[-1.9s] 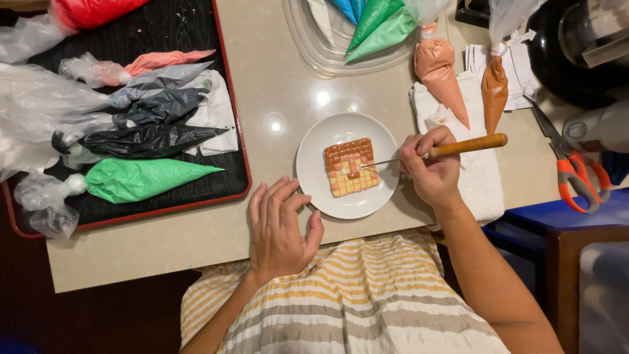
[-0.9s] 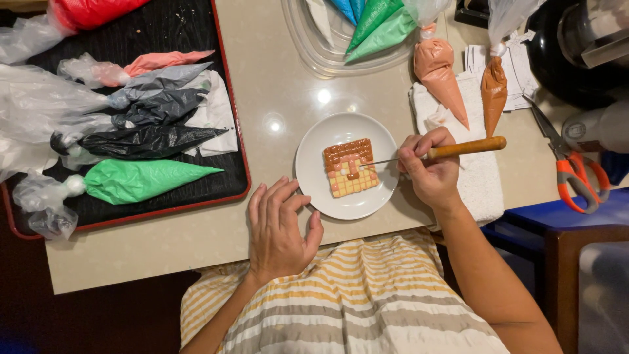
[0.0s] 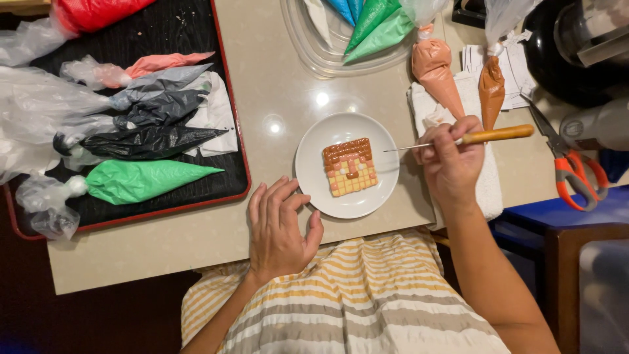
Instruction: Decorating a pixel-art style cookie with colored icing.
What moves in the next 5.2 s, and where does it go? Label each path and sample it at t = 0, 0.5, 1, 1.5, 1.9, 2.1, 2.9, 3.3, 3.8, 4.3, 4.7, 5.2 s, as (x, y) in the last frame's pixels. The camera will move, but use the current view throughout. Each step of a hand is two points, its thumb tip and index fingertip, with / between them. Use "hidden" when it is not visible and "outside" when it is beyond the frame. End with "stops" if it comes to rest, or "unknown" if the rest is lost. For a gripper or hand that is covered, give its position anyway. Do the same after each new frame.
wooden-handled scribe needle: (470, 139) (481, 207) (536, 198) (478, 186) (480, 175) stops
brown icing piping bag: (491, 87) (491, 87) (491, 87) (491, 87) (491, 87) (491, 87) (491, 87) (486, 91) (587, 81) (478, 132) (447, 151) (437, 155)
left hand: (315, 214)/(303, 197) (316, 214)/(303, 196) (317, 214)/(305, 195) (329, 219)/(305, 193) stops
right hand: (440, 136)/(456, 138) (464, 177)/(477, 185) (505, 177)/(523, 184) (475, 173)/(462, 161) (481, 172)/(462, 156) (483, 174)/(471, 157) (462, 35)/(466, 27) (469, 70)/(504, 72) outside/(604, 61) (510, 94)/(479, 109) (493, 130)/(447, 148) (478, 143)/(434, 154)

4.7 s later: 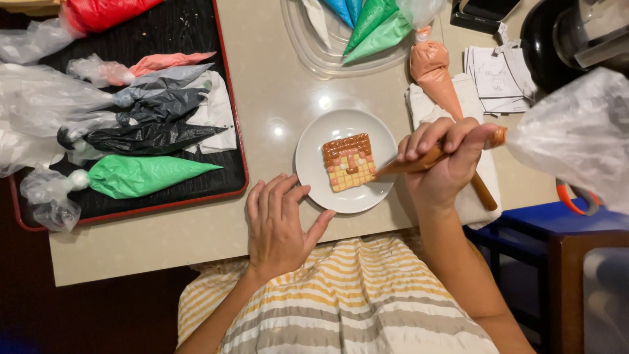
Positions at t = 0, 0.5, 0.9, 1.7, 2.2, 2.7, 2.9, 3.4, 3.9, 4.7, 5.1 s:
brown icing piping bag: (447, 149) (437, 154) (434, 154) (434, 155) (433, 155) (438, 148) (433, 150) (434, 148) (435, 151) (433, 155) (432, 155)
right hand: (495, 131)/(449, 148) (479, 144)/(436, 155) (474, 145)/(432, 156) (473, 145)/(431, 157) (470, 145)/(430, 158) (479, 133)/(435, 150) (473, 133)/(430, 152) (471, 130)/(430, 148) (473, 132)/(432, 151) (469, 139)/(428, 157) (468, 139)/(431, 155)

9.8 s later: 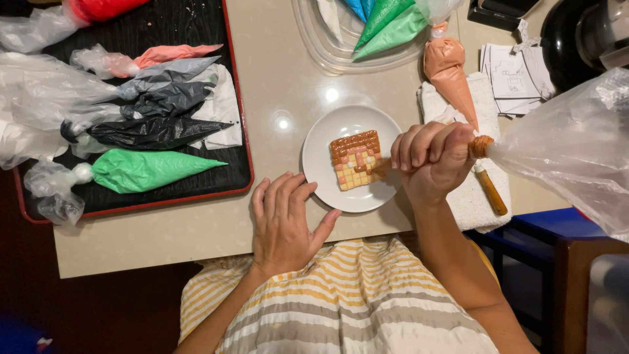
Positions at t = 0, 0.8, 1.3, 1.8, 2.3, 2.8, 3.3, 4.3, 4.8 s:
brown icing piping bag: (438, 155) (431, 157) (428, 157) (418, 160) stops
right hand: (473, 131)/(436, 156) (473, 137)/(429, 156) (465, 137)/(423, 156) (450, 139)/(415, 159) (445, 140)/(416, 160) (443, 143)/(415, 165) (447, 140)/(418, 161) (447, 138)/(418, 159) (442, 140)/(414, 160)

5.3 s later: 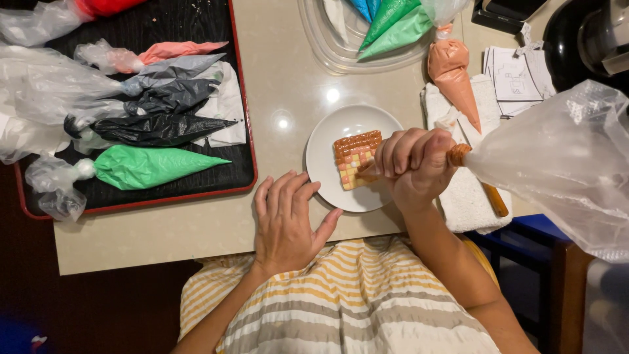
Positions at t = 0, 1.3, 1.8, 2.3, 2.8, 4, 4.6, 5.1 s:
brown icing piping bag: (420, 161) (417, 164) (423, 160) (421, 163) (422, 161) (454, 154) (426, 155) (429, 153)
right hand: (448, 138)/(420, 160) (446, 142)/(416, 163) (449, 136)/(421, 157) (447, 141)/(419, 163) (449, 139)/(419, 161) (500, 131)/(451, 154) (460, 134)/(421, 155) (463, 133)/(425, 153)

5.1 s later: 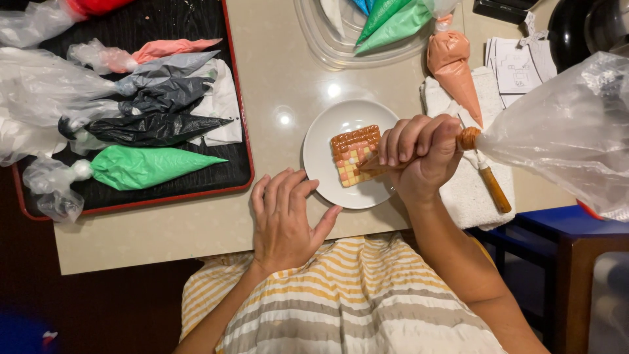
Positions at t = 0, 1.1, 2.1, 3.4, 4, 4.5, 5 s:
brown icing piping bag: (428, 149) (475, 138) (451, 147) (448, 147) (443, 154) (435, 154) (432, 154)
left hand: (336, 209)/(311, 181) (337, 211)/(312, 182) (329, 211)/(318, 175) (324, 206)/(318, 176) stops
right hand: (462, 129)/(423, 150) (532, 104)/(479, 138) (495, 127)/(445, 147) (494, 127)/(444, 147) (491, 135)/(440, 154) (474, 134)/(429, 152) (471, 134)/(426, 153)

